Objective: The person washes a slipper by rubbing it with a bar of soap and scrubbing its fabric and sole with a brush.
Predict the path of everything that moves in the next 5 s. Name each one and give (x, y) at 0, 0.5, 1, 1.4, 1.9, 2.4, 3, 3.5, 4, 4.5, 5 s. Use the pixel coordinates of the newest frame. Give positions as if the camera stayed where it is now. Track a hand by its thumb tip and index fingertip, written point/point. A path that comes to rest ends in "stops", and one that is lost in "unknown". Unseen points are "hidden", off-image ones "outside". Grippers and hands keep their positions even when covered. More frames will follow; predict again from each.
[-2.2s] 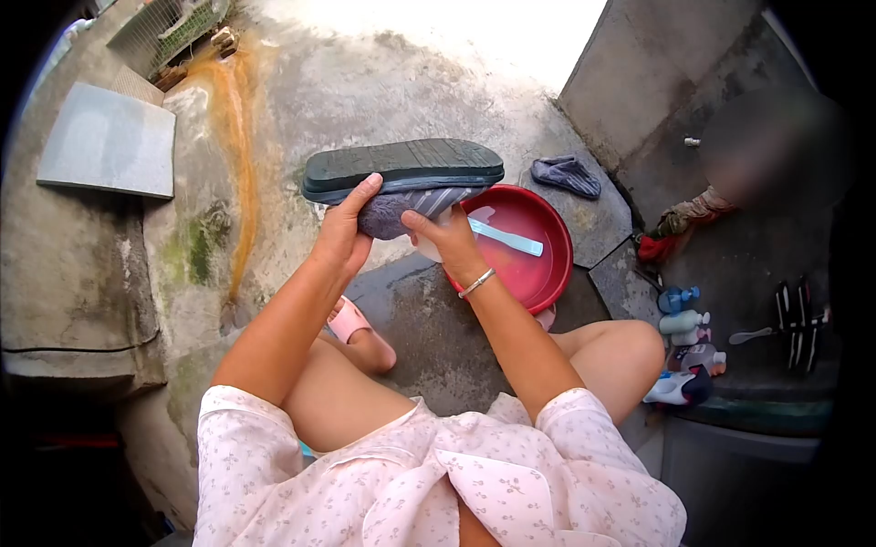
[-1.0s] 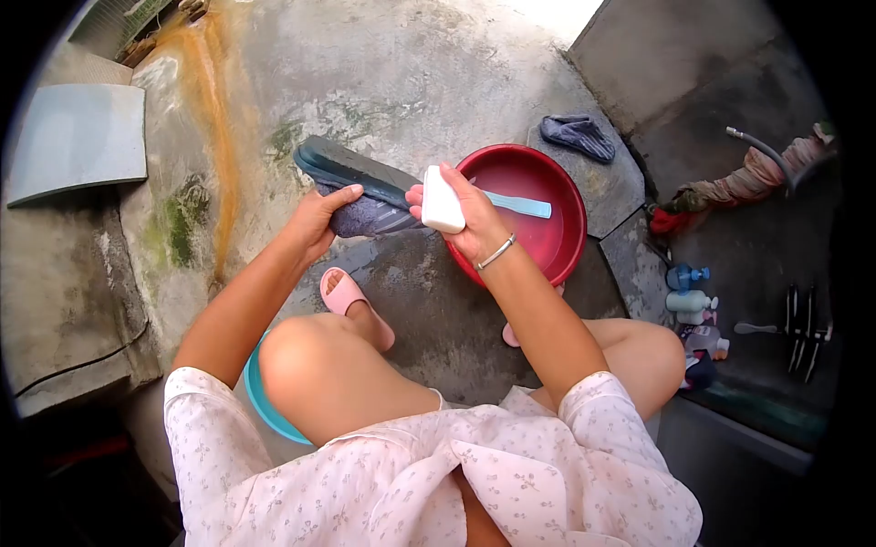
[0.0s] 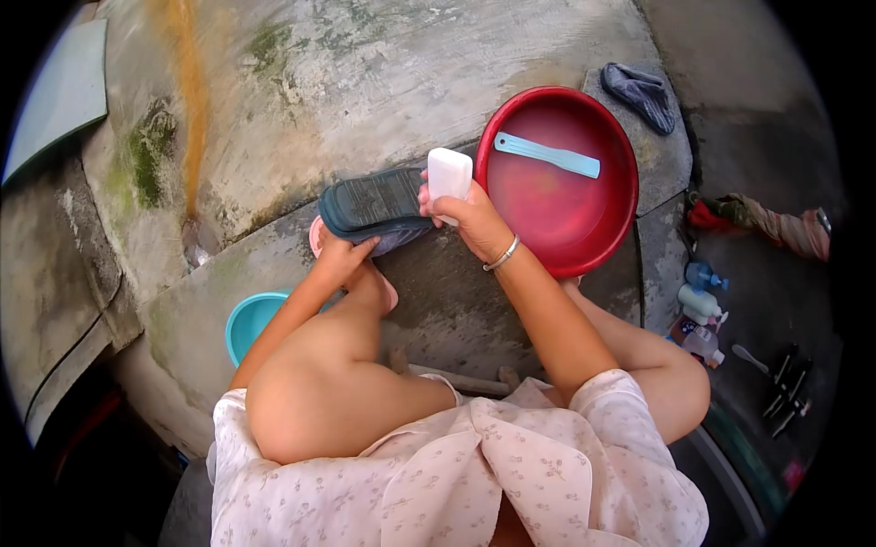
grey striped slipper with dark sole: (383, 205) (387, 203) (400, 210) (375, 191) (354, 172) (353, 175) (358, 193) (368, 187) (363, 210) (391, 203) (376, 183)
white bar of soap: (449, 182) (420, 185) (423, 166) (424, 168) (418, 126) (412, 134) (379, 180) (418, 160) (399, 170) (428, 143) (368, 136)
left hand: (372, 238)/(368, 211) (328, 184)/(372, 187) (365, 200)/(385, 203) (356, 224)/(357, 194) (343, 222)/(340, 192) (343, 216)/(334, 191) (357, 228)/(345, 201) (358, 230)/(342, 203) (345, 212)/(355, 197) (370, 229)/(377, 212) (371, 220)/(369, 186)
right hand: (430, 202)/(422, 173) (407, 181)/(429, 172) (415, 173)/(433, 161) (410, 165)/(435, 151) (401, 109)/(429, 98) (401, 147)/(398, 108) (378, 192)/(379, 154) (411, 167)/(424, 141) (395, 179)/(407, 151) (426, 154)/(438, 123) (377, 156)/(368, 113)

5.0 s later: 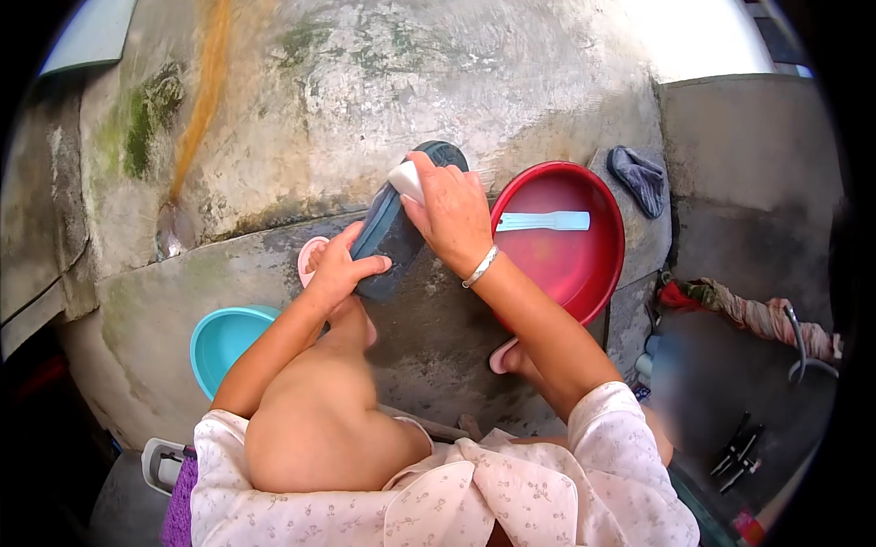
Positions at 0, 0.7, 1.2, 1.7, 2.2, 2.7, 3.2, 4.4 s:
grey striped slipper with dark sole: (397, 226) (387, 190) (385, 165) (387, 159) (378, 136) (375, 131) (365, 145) (337, 109)
white bar of soap: (407, 179) (419, 147) (420, 157) (430, 171) (423, 162) (380, 166) (384, 143) (345, 191)
left hand: (386, 263)/(387, 227) (368, 235)/(376, 202) (355, 187)/(371, 181) (359, 188)/(377, 181) (375, 200)/(376, 161) (342, 161)/(369, 158) (338, 153)/(362, 151) (320, 141)/(327, 126)
right hand: (409, 201)/(415, 157) (420, 165)/(427, 124) (413, 175)/(426, 128) (423, 189)/(437, 139) (411, 182)/(433, 130) (383, 186)/(389, 132) (386, 160)/(394, 109) (341, 205)/(360, 149)

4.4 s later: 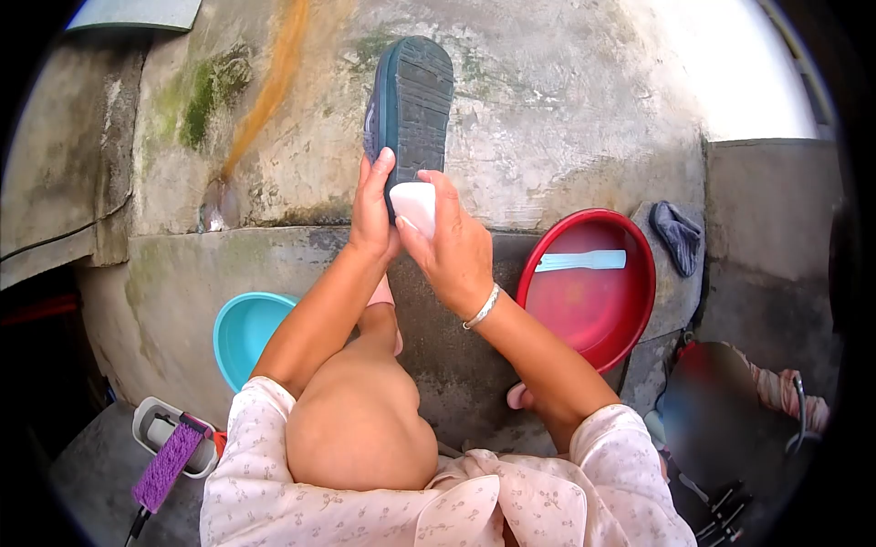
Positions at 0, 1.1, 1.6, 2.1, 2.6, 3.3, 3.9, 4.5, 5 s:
grey striped slipper with dark sole: (411, 126) (454, 167) (454, 172) (469, 147) (499, 187) (588, 226) (577, 224) (624, 211) (566, 264)
white bar of soap: (413, 206) (531, 101) (512, 98) (583, 240) (656, 360) (617, 358) stops
left hand: (391, 153)/(398, 140) (423, 238)/(422, 171) (430, 233)/(424, 169) (441, 197)/(447, 150) (464, 208)/(461, 188) (586, 236)/(564, 219) (573, 235)/(551, 217) (595, 256)/(599, 212) (536, 265)/(545, 256)
right hand: (403, 219)/(431, 170) (524, 94)/(558, 68) (502, 105)/(530, 70) (596, 212)/(560, 201) (670, 356)/(660, 346) (607, 363)/(632, 357) (660, 349)/(644, 350) (669, 283)/(696, 247) (579, 274)/(562, 243)

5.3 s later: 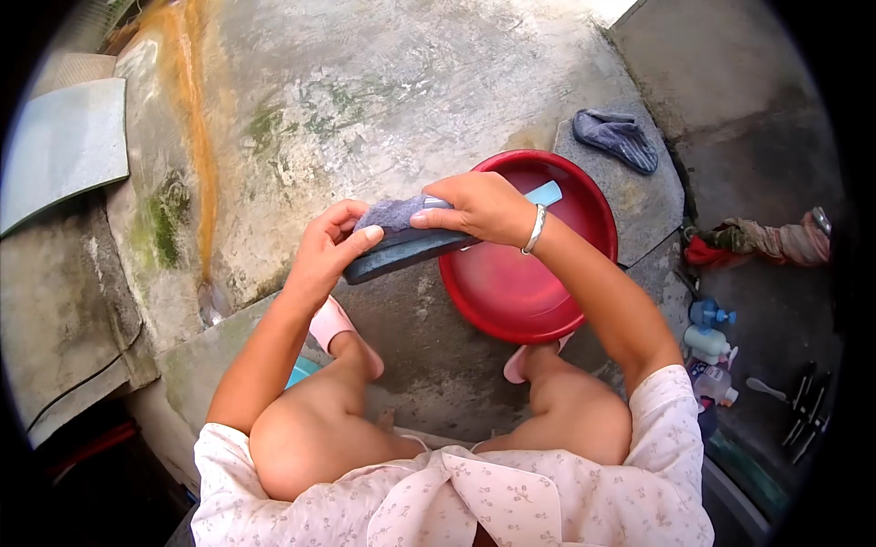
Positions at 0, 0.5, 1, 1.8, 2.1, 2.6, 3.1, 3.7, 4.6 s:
grey striped slipper with dark sole: (411, 235) (429, 171) (388, 178) (397, 212) (444, 181) (383, 189) (364, 186) (300, 176) (322, 193)
light blue scrubbing brush: (539, 197) (539, 197) (539, 197) (539, 197) (539, 197) (539, 197) (537, 213) (303, 171) (338, 148)
left hand: (376, 228)/(379, 224) (341, 173)/(396, 175) (351, 160)/(390, 144) (369, 191)/(402, 182) (346, 179)/(376, 160) (320, 187)/(357, 173) (303, 181)/(351, 164) (262, 174)/(292, 150) (311, 185)/(333, 171)
right hand: (417, 222)/(434, 210) (380, 248)/(419, 244) (386, 132)/(406, 74) (443, 218)/(384, 130) (341, 228)/(333, 148) (515, 204)/(528, 208) (527, 186)/(536, 168) (325, 188)/(307, 151) (343, 164)/(344, 123)

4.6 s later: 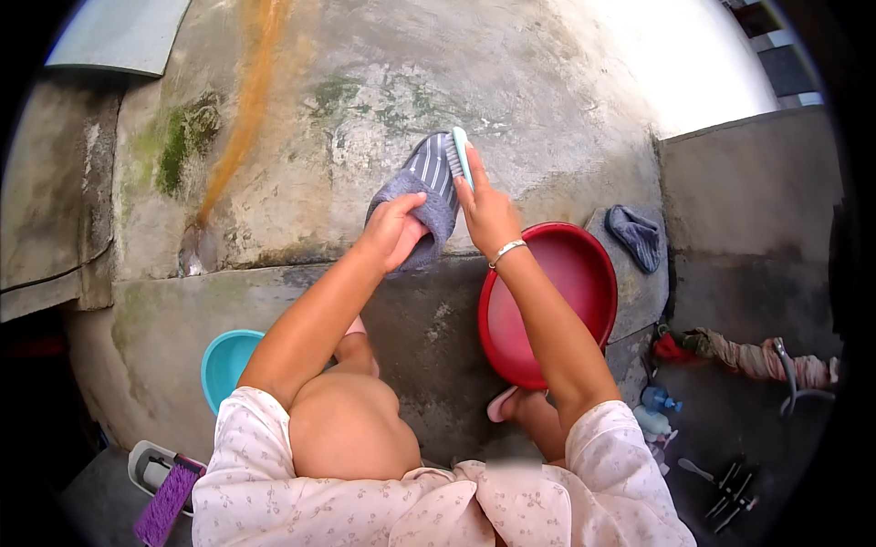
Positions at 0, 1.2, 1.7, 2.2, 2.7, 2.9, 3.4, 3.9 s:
grey striped slipper with dark sole: (422, 198) (416, 269) (408, 287) (410, 287) (408, 284) stops
light blue scrubbing brush: (463, 167) (439, 263) (419, 286) (410, 287) (445, 295) (446, 291) (442, 282) (450, 284)
left hand: (418, 188)/(436, 182) (411, 252)/(422, 252) (406, 272)/(413, 270) (403, 272)/(405, 275) (414, 316)/(404, 255) (406, 289)/(405, 260) (400, 268)/(389, 255) (395, 314)/(404, 277)
right hand: (458, 183)/(471, 146) (450, 275)/(463, 243) (426, 301)/(435, 271) (419, 299)/(428, 271) (443, 292)/(464, 274) (444, 285)/(467, 265) (439, 287)/(456, 261) (436, 280)/(475, 271)

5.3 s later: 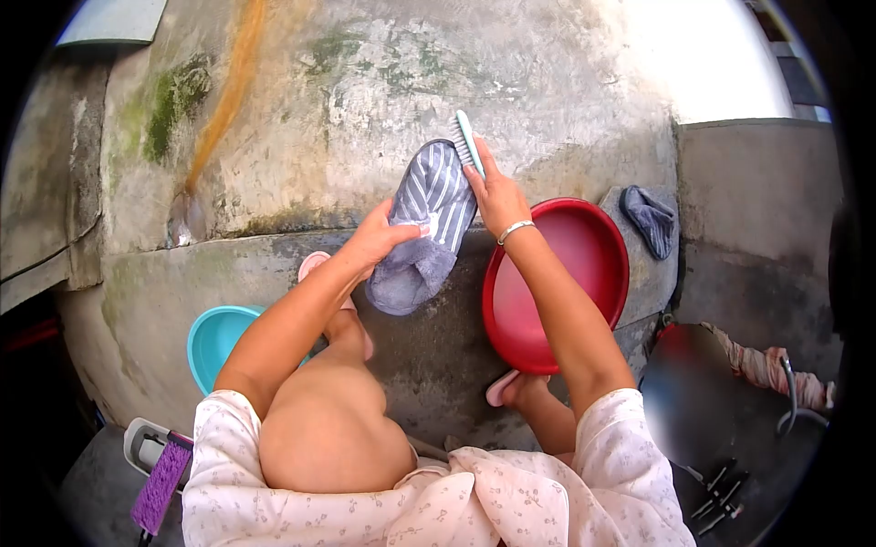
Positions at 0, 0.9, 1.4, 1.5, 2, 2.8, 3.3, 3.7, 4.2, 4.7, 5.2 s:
grey striped slipper with dark sole: (424, 226) (412, 206) (408, 199) (403, 198) (400, 201) (403, 203) (397, 191) (395, 192) (411, 189) (411, 175) (404, 182)
light blue scrubbing brush: (469, 150) (447, 147) (459, 126) (417, 153) (414, 154) (421, 143) (425, 133) (411, 138) (439, 113) (462, 111) (437, 109)
left hand: (426, 227)/(418, 202) (409, 204)/(408, 182) (403, 201)/(403, 176) (402, 200)/(402, 174) (395, 209)/(390, 179) (408, 198)/(394, 184) (394, 197)/(385, 174) (391, 189)/(379, 175) (408, 194)/(399, 171) (403, 191)/(395, 160) (399, 192)/(394, 173)
right hand: (465, 174)/(478, 139) (458, 169)/(466, 142) (463, 148)/(471, 123) (428, 181)/(432, 147) (428, 186)/(429, 149) (428, 177)/(432, 142) (432, 163)/(435, 129) (419, 174)/(423, 138) (437, 151)/(443, 118) (456, 138)/(462, 113) (433, 129)/(442, 105)

